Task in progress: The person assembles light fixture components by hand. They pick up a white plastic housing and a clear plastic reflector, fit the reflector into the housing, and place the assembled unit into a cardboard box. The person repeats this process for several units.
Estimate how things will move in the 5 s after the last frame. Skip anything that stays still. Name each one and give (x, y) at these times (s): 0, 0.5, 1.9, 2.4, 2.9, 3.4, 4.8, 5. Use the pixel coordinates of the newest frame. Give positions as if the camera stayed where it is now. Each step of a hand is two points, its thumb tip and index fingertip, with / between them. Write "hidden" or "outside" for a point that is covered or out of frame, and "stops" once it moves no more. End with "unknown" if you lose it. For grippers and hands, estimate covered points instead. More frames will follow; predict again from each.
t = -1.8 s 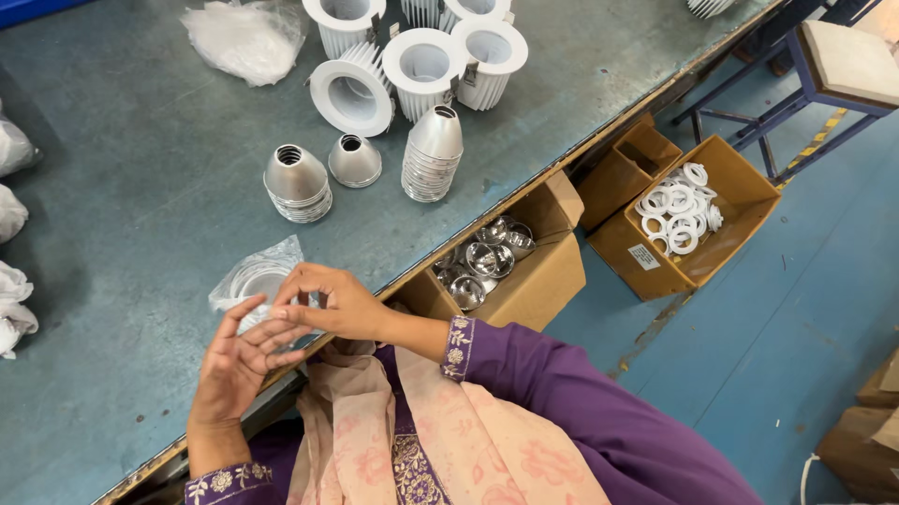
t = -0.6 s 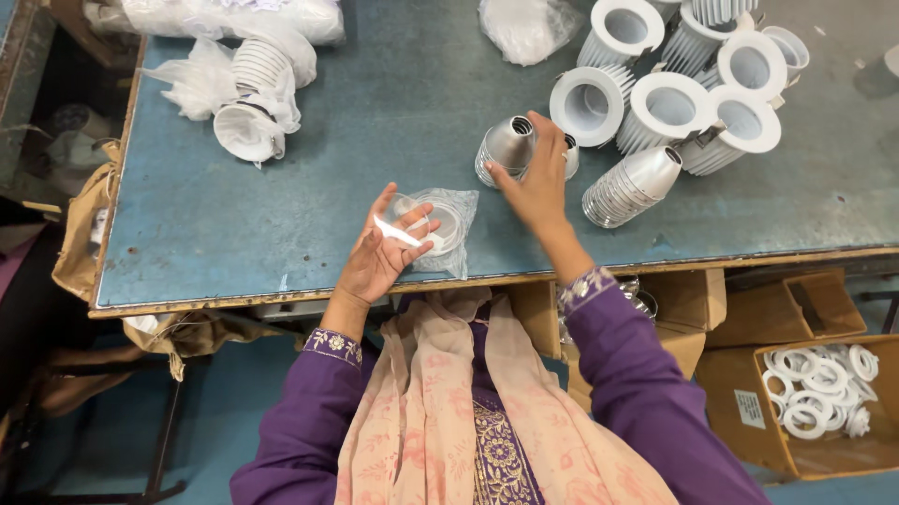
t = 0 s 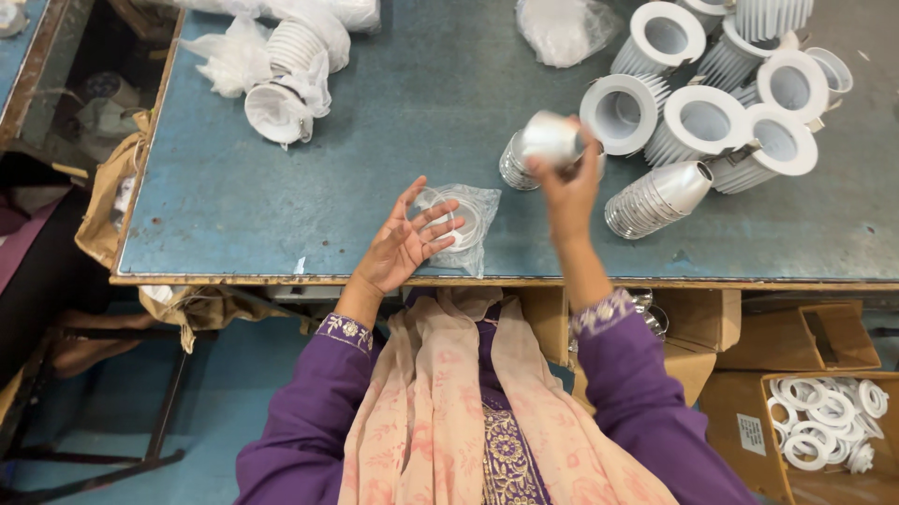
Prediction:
silver reflector cone: (551, 140) (480, 224) (477, 232) (476, 233) (479, 239) (498, 261) (488, 274) (494, 294)
clear round plastic lens: (430, 219) (446, 229) (454, 237) (454, 236) (458, 243) (498, 263) (488, 280) (494, 300)
left hand: (404, 221)/(423, 178) (453, 260)/(448, 200) (461, 268)/(459, 211) (461, 269)/(460, 214) (467, 276)/(463, 219) (501, 301)/(485, 224) (472, 283)/(473, 249) (481, 297)/(482, 254)
right hand: (527, 165)/(563, 128) (470, 242)/(484, 201) (465, 254)/(478, 208) (469, 253)/(478, 211) (473, 257)/(476, 214) (495, 261)/(504, 226) (527, 274)/(513, 258) (508, 291)/(499, 267)

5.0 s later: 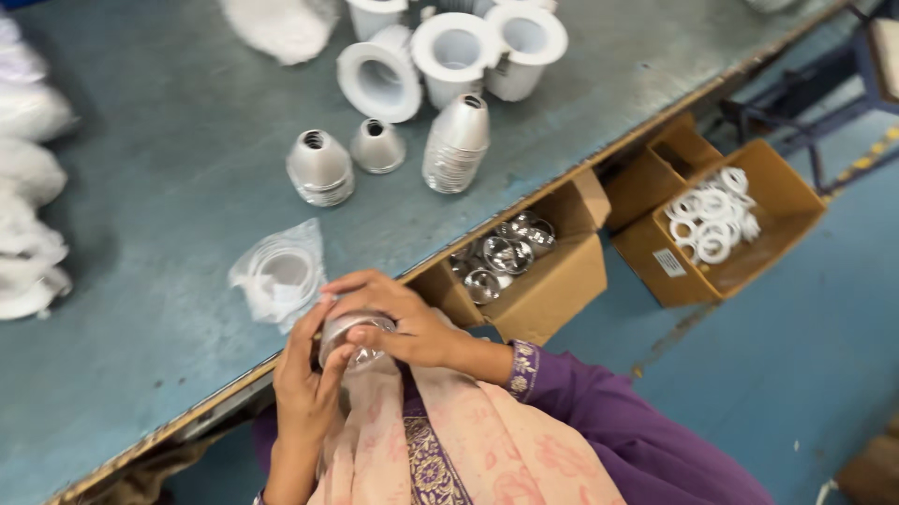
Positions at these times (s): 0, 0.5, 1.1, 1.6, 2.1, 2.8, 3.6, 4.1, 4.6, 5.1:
silver reflector cone: (355, 338) (359, 344) (359, 337) (339, 339) (352, 344) (356, 343) (354, 351) (349, 353) (359, 347) (445, 321)
clear round plastic lens: (358, 345) (362, 350) (359, 342) (343, 346) (353, 348) (363, 356) (362, 364) (359, 372) (360, 348) (445, 324)
left hand: (350, 344)/(324, 304) (371, 359)/(302, 301) (363, 354)/(300, 299) (337, 347)/(277, 304) (348, 346)/(307, 297) (363, 366)/(309, 311) (359, 372)/(312, 316) (357, 378)/(311, 316) (358, 355)/(307, 305) (411, 362)/(383, 303)
right hand: (356, 337)/(338, 315) (352, 343)/(339, 327) (356, 321)/(341, 315) (360, 320)/(343, 310) (356, 338)/(333, 320) (350, 372)/(338, 346) (354, 384)/(342, 342) (358, 384)/(340, 342) (361, 362)/(340, 316) (448, 326)/(434, 299)

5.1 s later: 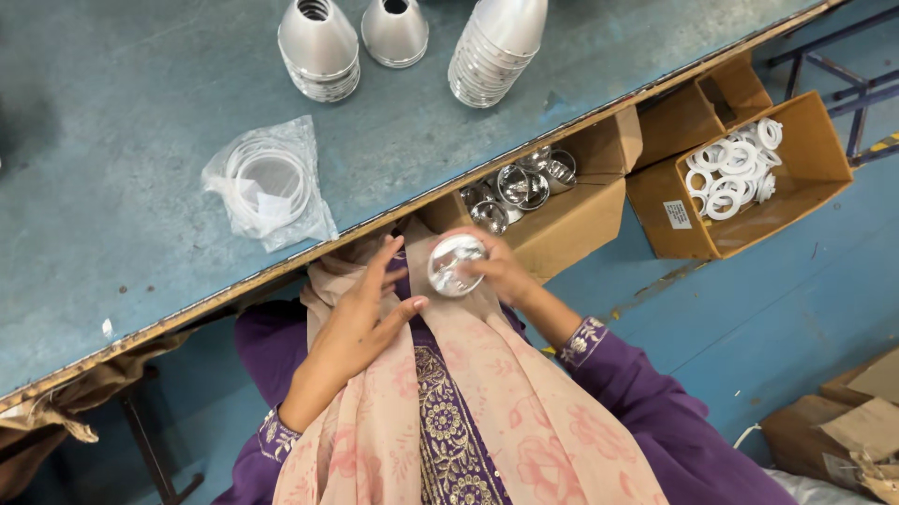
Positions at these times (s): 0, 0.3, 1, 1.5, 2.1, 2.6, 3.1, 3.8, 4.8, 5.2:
silver reflector cone: (457, 264) (525, 193) hidden hidden hidden hidden hidden hidden hidden hidden
silver reflector cone: (317, 31) (317, 31) (317, 31) (317, 31) (317, 31) (302, 50) (310, 53) (320, 175) (301, 128) (330, 153)
clear round plastic lens: (457, 267) (525, 194) hidden hidden hidden hidden hidden hidden hidden hidden
clear round plastic lens: hidden hidden hidden hidden (219, 197) (206, 214) (209, 221) (249, 212) (314, 217) (262, 193)
left hand: (420, 305)/(396, 238) (351, 292)/(345, 250) (284, 267)/(280, 247) (314, 210)/(265, 150) (248, 213)/(200, 147) (160, 248)/(180, 179) (164, 249)/(189, 186) (280, 244)/(221, 186) (352, 246)/(300, 185) (294, 229)/(221, 171)
right hand: (460, 269)/(447, 238) (529, 192)/(530, 182) (591, 131)/(577, 123) (553, 161)/(544, 157) (409, 142)/(409, 132) (313, 52)/(320, 28) (320, 46)/(329, 35) (344, 170)/(342, 170) (363, 125)/(328, 116) (373, 152)/(353, 141)

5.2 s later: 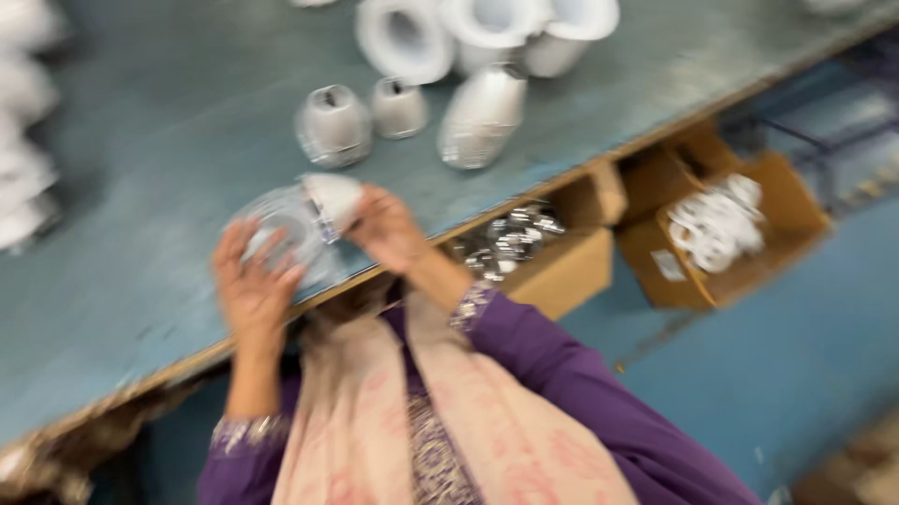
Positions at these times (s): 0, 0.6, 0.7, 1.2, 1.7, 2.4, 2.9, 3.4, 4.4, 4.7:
silver reflector cone: (333, 203) (300, 243) (297, 250) (297, 255) (305, 256) (305, 261) (293, 272) (319, 261) (330, 268) (305, 261)
clear round plastic lens: (274, 241) (271, 266) (273, 267) (277, 270) (288, 269) (289, 272) (293, 275) (322, 262) (335, 272) (314, 267)
left hand: (302, 271)/(238, 224) (308, 287)/(254, 233) (304, 288)/(251, 233) (304, 291)/(258, 234) (315, 299)/(268, 241) (316, 300)/(274, 244) (333, 291)/(301, 251) (326, 286)/(288, 240) (322, 287)/(307, 248) (300, 282)/(278, 250)
right hand: (371, 200)/(353, 192) (329, 243)/(337, 239) (328, 251)/(337, 246) (327, 256)/(333, 247) (324, 269)/(331, 257) (325, 275)/(328, 260) (307, 300)/(306, 218) (322, 263)/(316, 226) (333, 256)/(325, 245) (330, 249)/(324, 234)

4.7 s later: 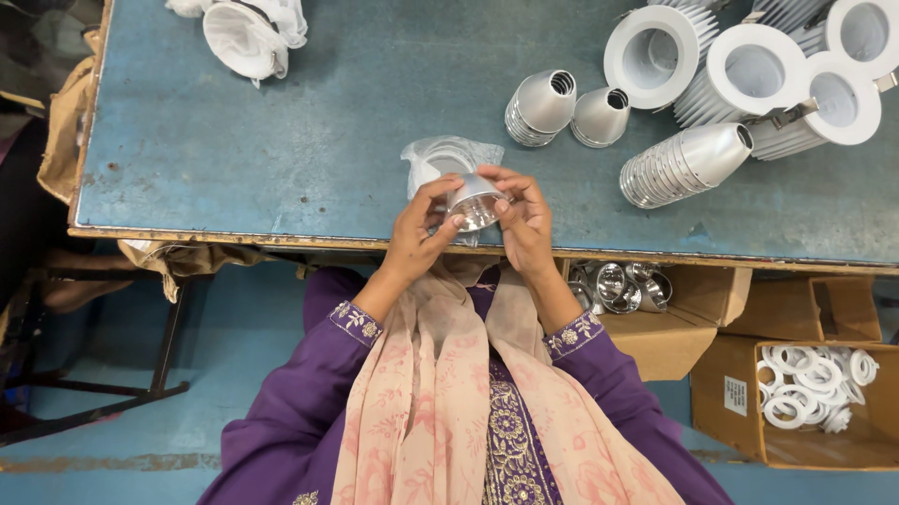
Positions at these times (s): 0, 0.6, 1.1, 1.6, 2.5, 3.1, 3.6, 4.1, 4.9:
silver reflector cone: (475, 202) (459, 212) (506, 225) (602, 290) hidden hidden hidden hidden hidden
silver reflector cone: (546, 100) (546, 100) (546, 100) (546, 100) (546, 100) (546, 100) (546, 100) (540, 100) (515, 180)
clear round plastic lens: (476, 212) (459, 218) (510, 228) (602, 290) hidden hidden hidden hidden hidden
clear round plastic lens: hidden hidden hidden hidden hidden hidden (433, 158) (436, 174) (419, 186)
left hand: (460, 217)/(459, 181) (451, 211)/(457, 189) (444, 216)/(442, 161) (460, 202)/(464, 192) (457, 186)/(454, 163) (458, 195)/(460, 141) (452, 186)/(434, 120) (393, 182)/(417, 141) (406, 189)/(410, 174)
right hand: (499, 204)/(500, 189) (474, 222)/(486, 200) (524, 221)/(520, 187) (616, 288)/(608, 276) (603, 275)/(592, 269) (580, 273)/(578, 267) (561, 191)/(567, 177) (552, 101)/(567, 93) (547, 188)/(525, 164)

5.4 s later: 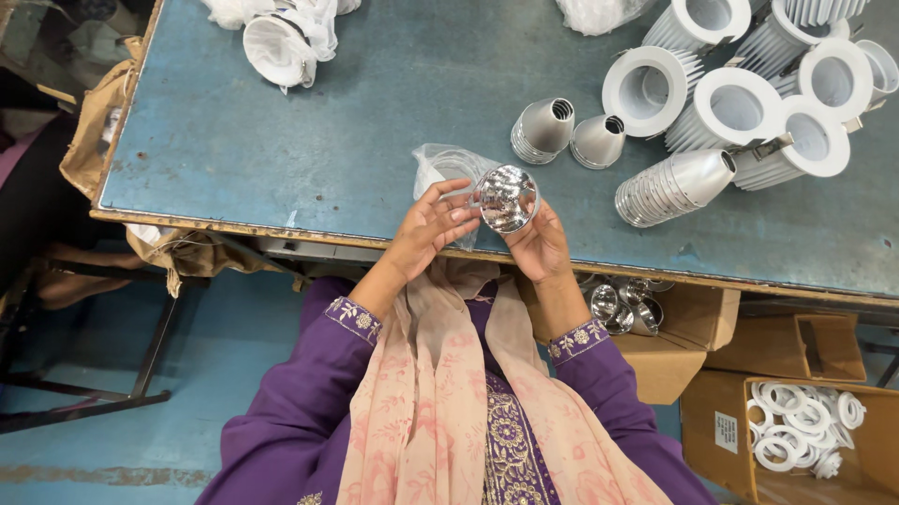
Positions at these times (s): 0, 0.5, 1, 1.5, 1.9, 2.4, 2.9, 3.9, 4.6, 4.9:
silver reflector cone: (507, 199) (500, 208) (490, 207) (489, 209) (488, 212) (485, 218) (501, 221) (501, 223) (478, 230) (477, 231)
clear round plastic lens: (464, 205) (472, 201) (469, 210) (468, 210) (470, 213) (484, 218) (501, 227) (501, 223) (478, 230) (477, 231)
left hand: (459, 211)/(466, 180) (474, 235)/(472, 164) (475, 243)/(480, 177) (475, 244)/(480, 178) (475, 247)/(479, 182) (490, 249)/(506, 202) (494, 235)/(494, 189) (493, 219)/(494, 190) (472, 215)/(480, 199) (472, 216)/(478, 201)
right hand: (541, 210)/(523, 190) (534, 215)/(513, 204) (513, 218)/(513, 216) (512, 218)/(511, 216) (512, 220)/(510, 218) (497, 242)/(501, 186) (505, 229)/(506, 189) (517, 212)/(518, 198) (494, 235)/(506, 211) (491, 237)/(501, 213)

